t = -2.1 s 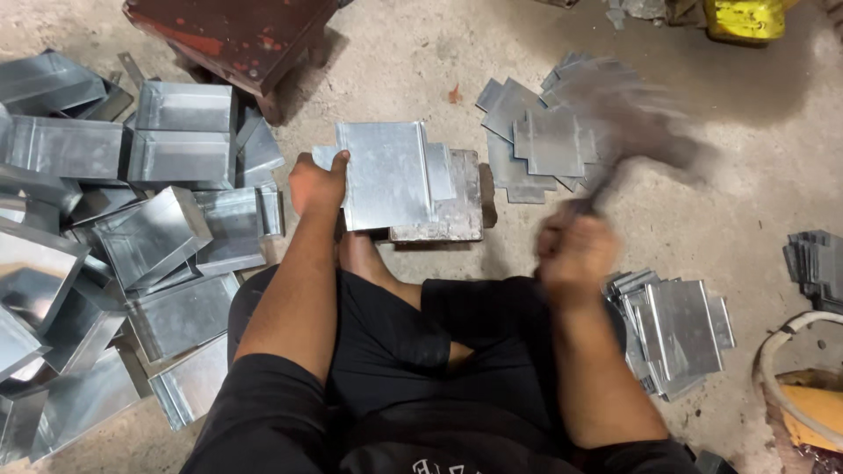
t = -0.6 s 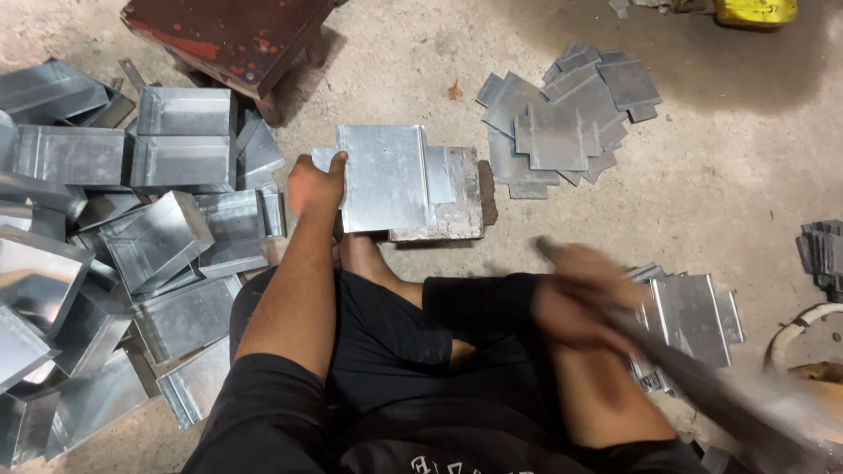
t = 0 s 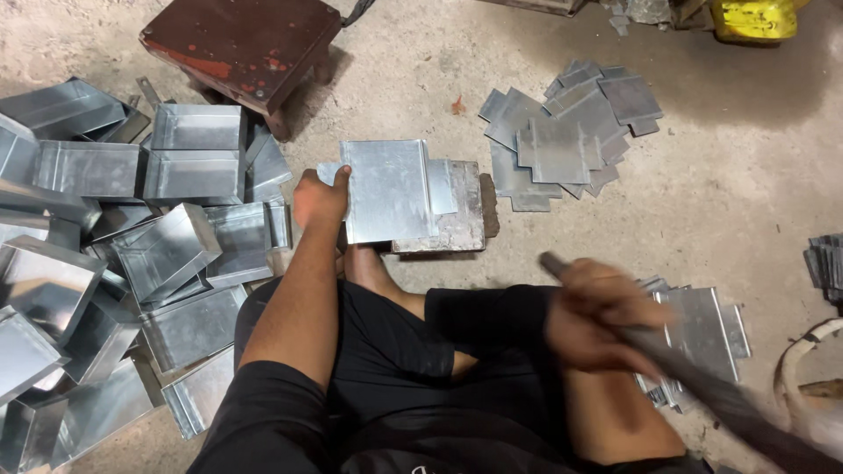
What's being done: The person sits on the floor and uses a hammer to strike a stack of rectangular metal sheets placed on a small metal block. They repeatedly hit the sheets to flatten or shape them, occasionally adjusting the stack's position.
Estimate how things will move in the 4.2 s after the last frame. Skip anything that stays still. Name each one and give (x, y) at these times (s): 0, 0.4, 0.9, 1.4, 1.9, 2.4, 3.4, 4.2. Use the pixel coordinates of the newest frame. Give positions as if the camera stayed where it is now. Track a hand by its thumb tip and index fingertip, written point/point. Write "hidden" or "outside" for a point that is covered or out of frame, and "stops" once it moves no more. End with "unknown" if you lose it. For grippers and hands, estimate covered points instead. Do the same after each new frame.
ball-peen hammer: (718, 398) (615, 169) (467, 203) (465, 222) (723, 365) (790, 194) (459, 214) (525, 148)
right hand: (606, 336)/(573, 305) (577, 239)/(559, 249) (489, 243)/(484, 256) (490, 258)/(485, 259) (626, 313)/(607, 277) (684, 243)/(633, 232) (476, 242)/(478, 248) (525, 210)/(520, 215)

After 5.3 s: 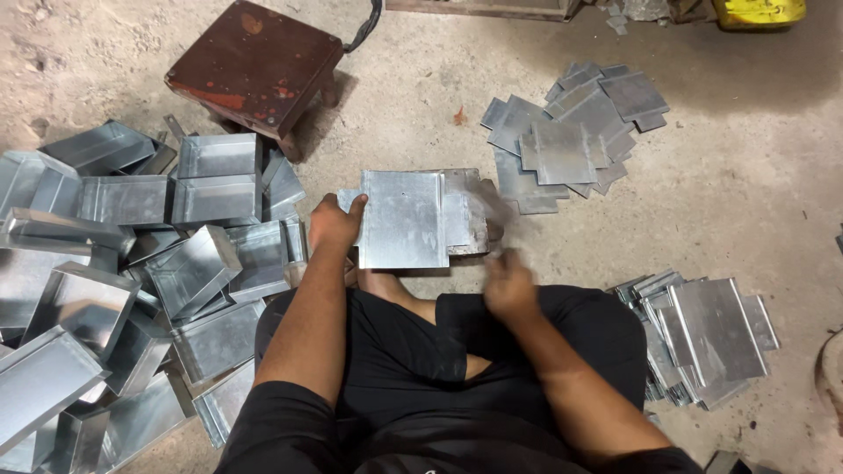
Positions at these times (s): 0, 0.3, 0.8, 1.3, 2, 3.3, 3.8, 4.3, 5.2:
ball-peen hammer: (495, 230) (598, 165) (476, 195) (484, 222) (461, 217) (473, 200) (744, 291) (483, 181) (489, 201)
notched metal sheet: (403, 219) (402, 220) (403, 216) (402, 217) (401, 218) (403, 217) (403, 224) (400, 225) (397, 199)
left hand: (366, 198)/(337, 206) (366, 199)/(336, 207) (365, 197)/(336, 205) (364, 197)/(336, 206) (362, 199)/(335, 208) (364, 199)/(334, 207) (365, 203)/(337, 211) (364, 205)/(334, 212) (345, 188)/(345, 197)
right hand: (498, 260)/(510, 252) (549, 226)/(548, 225) (489, 245)/(493, 242) (490, 251)/(497, 241) (485, 242)/(490, 239) (484, 236)/(491, 220) (565, 252)/(575, 225) (499, 233)/(504, 222) (495, 229)/(491, 248)

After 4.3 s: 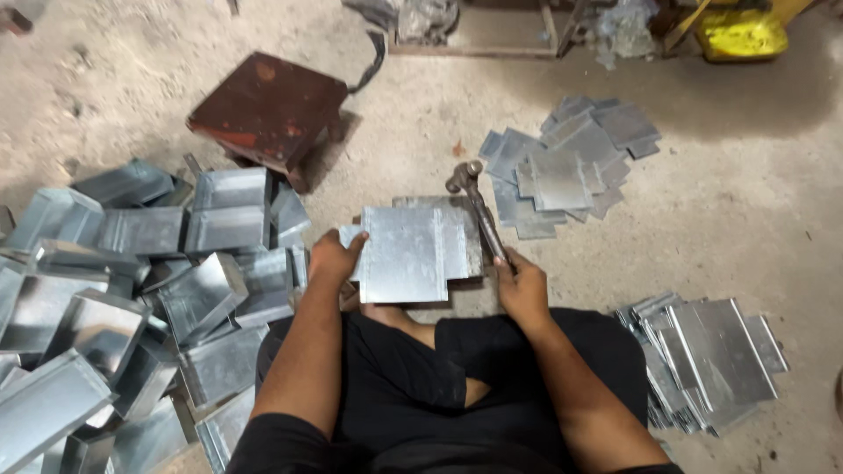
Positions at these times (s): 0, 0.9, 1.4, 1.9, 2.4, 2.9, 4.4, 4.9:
ball-peen hammer: (481, 211) (488, 229) (573, 215) (507, 245) (714, 356) (706, 252) (564, 293) (729, 367)
notched metal sheet: (403, 254) (399, 229) (406, 242) (398, 247) (394, 232) (392, 227) (402, 229) (407, 235)
left hand: (368, 235)/(340, 242) (350, 219)/(349, 228) (342, 258)/(341, 231) (368, 228)/(326, 236) (365, 223)/(327, 233) (365, 222)/(327, 232) (373, 222)/(339, 231) (379, 225)/(348, 234)
right hand: (498, 260)/(503, 249) (495, 257)/(491, 276) (538, 244)/(537, 244) (501, 272)/(502, 269) (649, 344)/(610, 286) (585, 271)/(579, 276) (518, 304)/(511, 291) (711, 386)/(665, 330)

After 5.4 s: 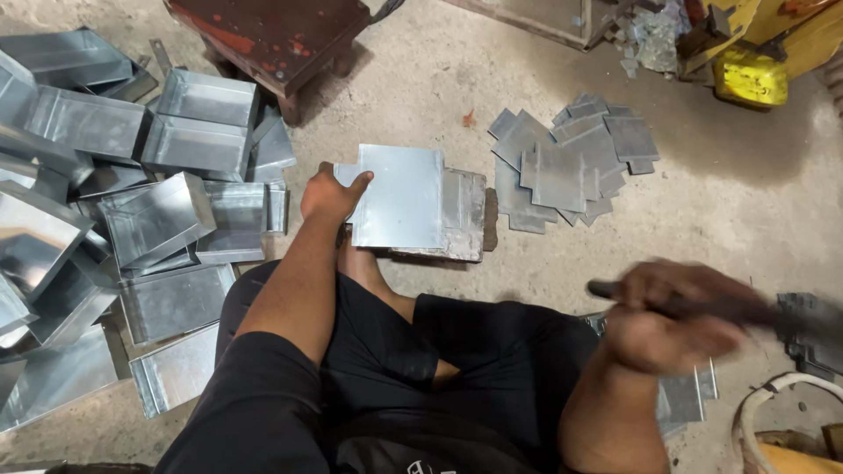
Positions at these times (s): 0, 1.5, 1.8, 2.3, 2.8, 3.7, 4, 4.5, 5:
ball-peen hammer: (757, 313) (485, 249) (551, 202) (474, 243) (592, 327) (578, 211) (693, 410) (595, 236) (542, 198)
notched metal sheet: (399, 196) (404, 207) (403, 215) (404, 214) (403, 213) (399, 213) (400, 215) (398, 218) (397, 221)
right hand: (747, 317)/(704, 276) (501, 271)/(499, 279) (548, 265)/(540, 271) (486, 276)/(486, 277) (544, 315)/(534, 294) (553, 269)/(540, 262) (622, 361)/(607, 313) (540, 262)/(537, 259) (530, 246)/(522, 235)

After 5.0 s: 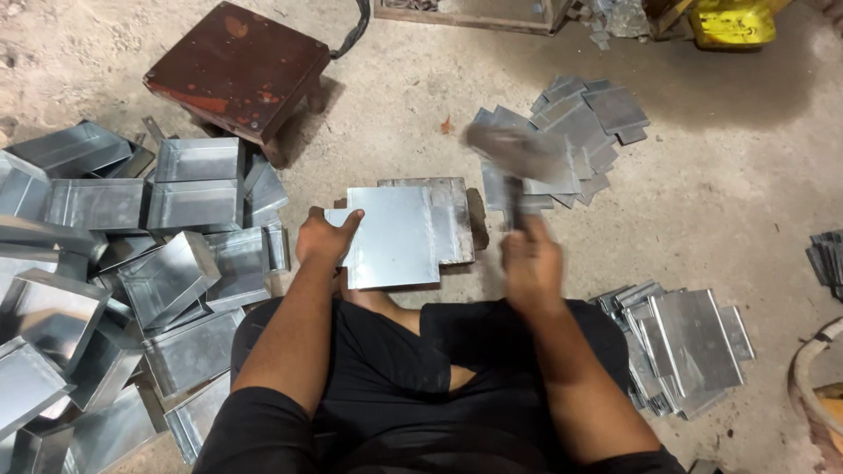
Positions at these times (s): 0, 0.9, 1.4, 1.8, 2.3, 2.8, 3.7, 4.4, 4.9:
ball-peen hammer: (514, 187) (456, 221) (541, 224) (503, 183) (473, 178) (459, 177) (455, 208) (468, 234) (472, 259)
notched metal sheet: (391, 237) (390, 235) (390, 237) (389, 238) (389, 236) (389, 239) (387, 229) (374, 219) (373, 216)
left hand: (362, 213)/(320, 216) (363, 214)/(321, 216) (364, 216)/(320, 212) (364, 217)/(321, 212) (362, 217)/(319, 210) (360, 219)/(319, 212) (352, 211)/(312, 207) (340, 204)/(301, 203) (338, 201)/(302, 202)
right hand: (510, 237)/(505, 227) (470, 243)/(475, 237) (510, 246)/(505, 241) (502, 230)/(497, 233) (478, 221)/(478, 225) (465, 214)/(470, 205) (464, 238)/(468, 215) (475, 269)/(483, 245) (477, 290)/(486, 267)

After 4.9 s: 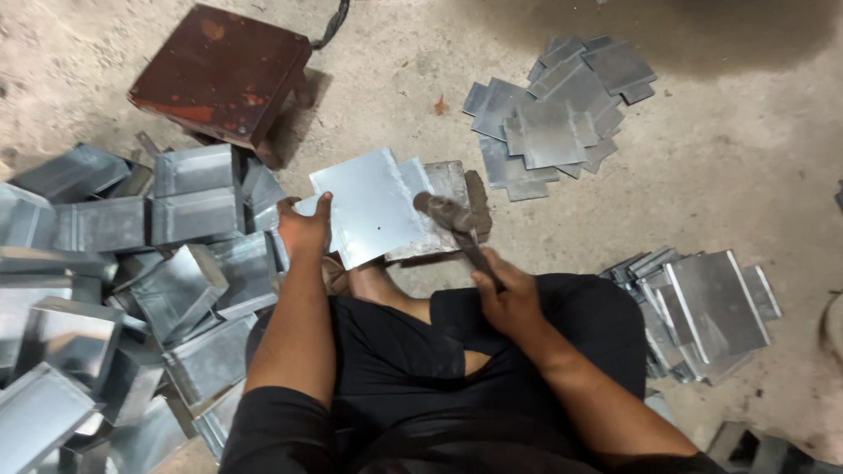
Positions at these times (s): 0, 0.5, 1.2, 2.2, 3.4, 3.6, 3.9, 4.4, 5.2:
ball-peen hammer: (466, 241) (517, 195) (463, 211) (466, 210) (468, 215) (476, 216) (493, 228) stops
notched metal sheet: (367, 207) (369, 208) (368, 211) (376, 218) (392, 116) (525, 69) (577, 72) stops
notched metal sheet: (718, 307) (718, 307) (718, 307) (718, 307) (718, 307) (718, 307) (718, 307) (725, 308) (719, 268)
left hand: (330, 196)/(295, 201) (331, 196)/(295, 200) (332, 198)/(296, 200) (341, 206)/(303, 204) (342, 162)/(351, 160) (431, 176)/(420, 172) (359, 219)/(347, 217) (379, 208)/(372, 212) (393, 207)/(385, 206)
right hand: (475, 272)/(481, 248) (510, 239)/(514, 216) (479, 245)/(487, 224) (483, 242)/(486, 227) (461, 234)/(460, 224) (462, 239)/(472, 214) (492, 223)/(506, 201) (628, 280)/(700, 276) (689, 244)/(694, 235)

